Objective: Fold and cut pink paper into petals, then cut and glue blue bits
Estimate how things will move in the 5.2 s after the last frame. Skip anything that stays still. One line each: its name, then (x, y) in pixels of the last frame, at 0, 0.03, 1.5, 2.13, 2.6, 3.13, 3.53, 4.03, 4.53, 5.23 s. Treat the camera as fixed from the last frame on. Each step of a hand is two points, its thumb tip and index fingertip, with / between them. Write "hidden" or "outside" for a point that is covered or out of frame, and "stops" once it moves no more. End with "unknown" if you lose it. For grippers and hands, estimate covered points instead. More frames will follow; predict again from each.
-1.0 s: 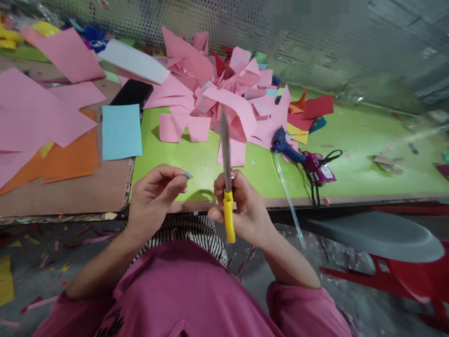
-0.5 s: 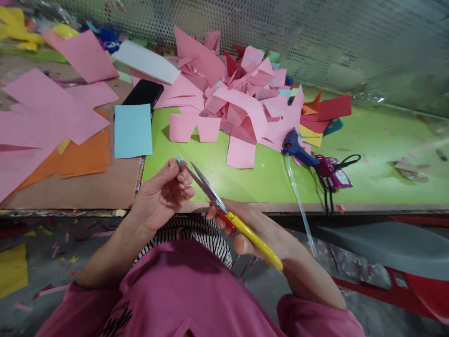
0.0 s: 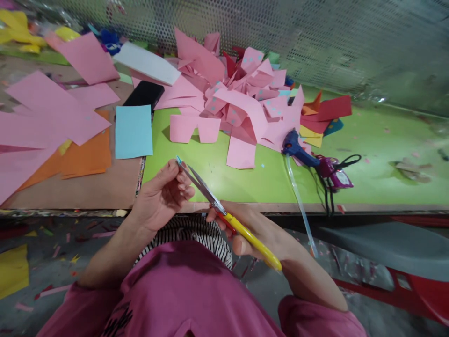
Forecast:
scissors with yellow and red handles: (222, 210) (222, 210) (221, 212) (220, 212) (221, 213) (223, 213) (224, 213) (224, 216) (246, 183) (218, 190)
tiny blue paper piece: (179, 161) (179, 161) (179, 167) (178, 164) (178, 164) (180, 164) (182, 166) (185, 169) (211, 186) (190, 167)
left hand: (183, 159)/(177, 167) (183, 158)/(177, 168) (185, 168)/(179, 170) (186, 164)/(177, 171) (184, 164)/(177, 171) (187, 165)/(181, 171) (185, 164)/(178, 168) (191, 168)/(183, 168) (205, 188)/(195, 182) (189, 169)/(185, 170)
right hand: (230, 247)/(208, 224) (225, 246)/(209, 224) (223, 244)/(212, 227) (240, 256)/(212, 227) (234, 254)/(211, 227) (235, 254)/(214, 228) (238, 256)/(214, 230) (231, 258)/(215, 232) (215, 198)/(234, 187) (202, 208)/(218, 185)

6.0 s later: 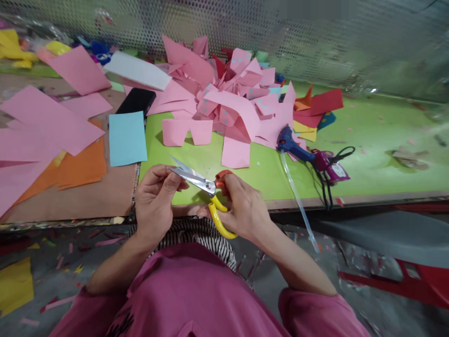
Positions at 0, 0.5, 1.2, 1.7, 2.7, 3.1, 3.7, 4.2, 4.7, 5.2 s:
scissors with yellow and red handles: (212, 189) (213, 189) (215, 190) (215, 190) (219, 195) (219, 193) (219, 194) (219, 195) (231, 173) (262, 168)
tiny blue paper piece: (178, 171) (179, 171) (181, 169) (181, 170) (186, 175) (187, 174) (187, 175) (188, 176) (213, 193) (220, 190)
left hand: (178, 171)/(175, 175) (179, 172)/(176, 175) (183, 171)/(177, 173) (181, 171)/(176, 174) (186, 174)/(181, 178) (185, 174)/(183, 177) (185, 175)/(183, 179) (186, 176)/(183, 177) (214, 195)/(210, 199) (216, 193)/(211, 191)
right hand: (198, 204)/(213, 186) (201, 204)/(215, 188) (203, 203)/(218, 185) (204, 204)/(217, 187) (206, 212)/(221, 194) (206, 211)/(220, 190) (207, 212)/(223, 196) (209, 212)/(226, 201) (211, 201)/(228, 189) (220, 192)/(239, 184)

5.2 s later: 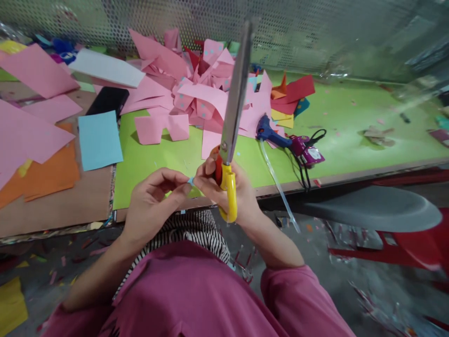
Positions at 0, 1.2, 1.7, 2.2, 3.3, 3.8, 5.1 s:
scissors with yellow and red handles: (227, 154) (246, 155) (222, 163) (209, 187) (206, 192) (216, 181) (191, 161)
tiny blue paper piece: (192, 181) (194, 176) (183, 176) (169, 170) (166, 180) (167, 170) (185, 185)
left hand: (189, 185)/(185, 183) (194, 182)/(189, 181) (182, 173)/(175, 174) (169, 170)/(164, 171) (166, 176)/(160, 177) (166, 166)/(161, 173) (187, 188)/(180, 189)
right hand: (188, 182)/(209, 173) (192, 174)/(216, 171) (199, 195)/(209, 177) (194, 213)/(209, 180) (192, 220)/(209, 193) (201, 208)/(221, 197) (176, 194)/(194, 173)

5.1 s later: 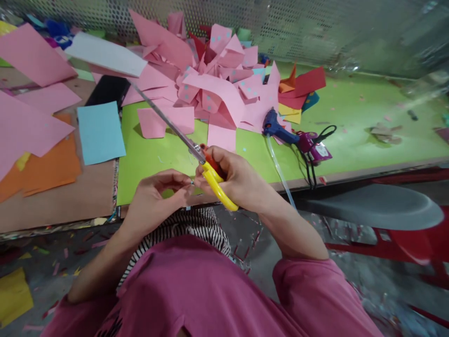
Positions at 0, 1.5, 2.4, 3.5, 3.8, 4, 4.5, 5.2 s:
scissors with yellow and red handles: (201, 157) (241, 147) (210, 184) (210, 187) (211, 186) (222, 178) (255, 147) (254, 149)
tiny blue paper piece: (192, 182) (197, 171) (175, 165) (175, 166) (177, 165) (174, 162) (185, 155) (212, 144)
left hand: (195, 185)/(187, 186) (195, 177)/(193, 171) (175, 161)/(170, 165) (176, 163)/(170, 167) (176, 160)/(171, 166) (174, 160)/(169, 166) (186, 153)/(179, 156) (210, 141)/(208, 142)
right hand: (186, 192)/(203, 169) (195, 167)/(217, 166) (193, 207)/(209, 180) (194, 211)/(212, 192) (198, 207)/(216, 193) (205, 195)/(233, 191) (248, 156)/(259, 145) (254, 156)/(257, 147)

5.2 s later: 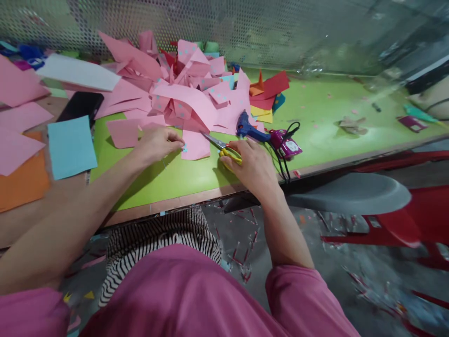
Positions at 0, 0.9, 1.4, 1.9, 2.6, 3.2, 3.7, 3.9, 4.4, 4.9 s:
blue hot glue gun with glue stick: (248, 128) (248, 128) (248, 128) (245, 128) (258, 121) (190, 110) (141, 129) stops
left hand: (182, 145)/(182, 146) (103, 117)/(105, 118) unknown
right hand: (225, 156)/(227, 147) (209, 126)/(205, 130) (269, 139)/(263, 128) (254, 137)/(254, 127) (265, 131)/(266, 116) (184, 125)/(182, 135) (133, 139)/(144, 148) (136, 142)/(147, 149) (133, 141)/(154, 151) (132, 141)/(155, 151)

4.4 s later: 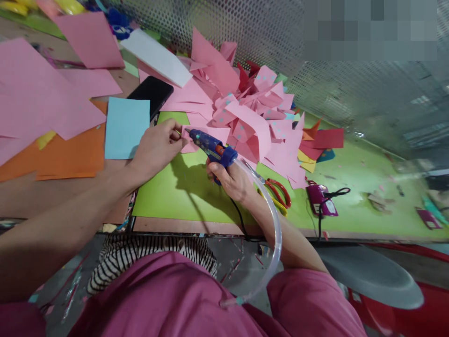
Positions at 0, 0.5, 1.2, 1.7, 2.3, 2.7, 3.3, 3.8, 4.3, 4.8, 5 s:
blue hot glue gun with glue stick: (213, 149) (212, 149) (212, 150) (234, 159) (229, 164) (228, 173) (228, 171) (226, 174) (254, 183) (271, 162) (256, 158)
notched pink paper cutout: (192, 139) (191, 140) (192, 140) (220, 140) stops
left hand: (184, 140)/(184, 135) (184, 141)/(184, 136) (185, 141)/(185, 136) (229, 169)/(217, 160) (227, 171)/(217, 154) (227, 182)/(216, 166) (231, 181)/(214, 164) (227, 180)/(215, 165) (247, 181)/(235, 162) (218, 170)/(212, 161) (183, 146)/(177, 142)
right hand: (207, 159)/(209, 168) (204, 157)/(211, 169) (203, 160)/(209, 170) (229, 185)/(207, 167) (264, 206)/(245, 202) (252, 199)/(251, 215) (254, 197)/(243, 200) (246, 192)/(237, 198) (330, 199)/(307, 188) (247, 165)/(225, 157) (224, 162)/(219, 159)

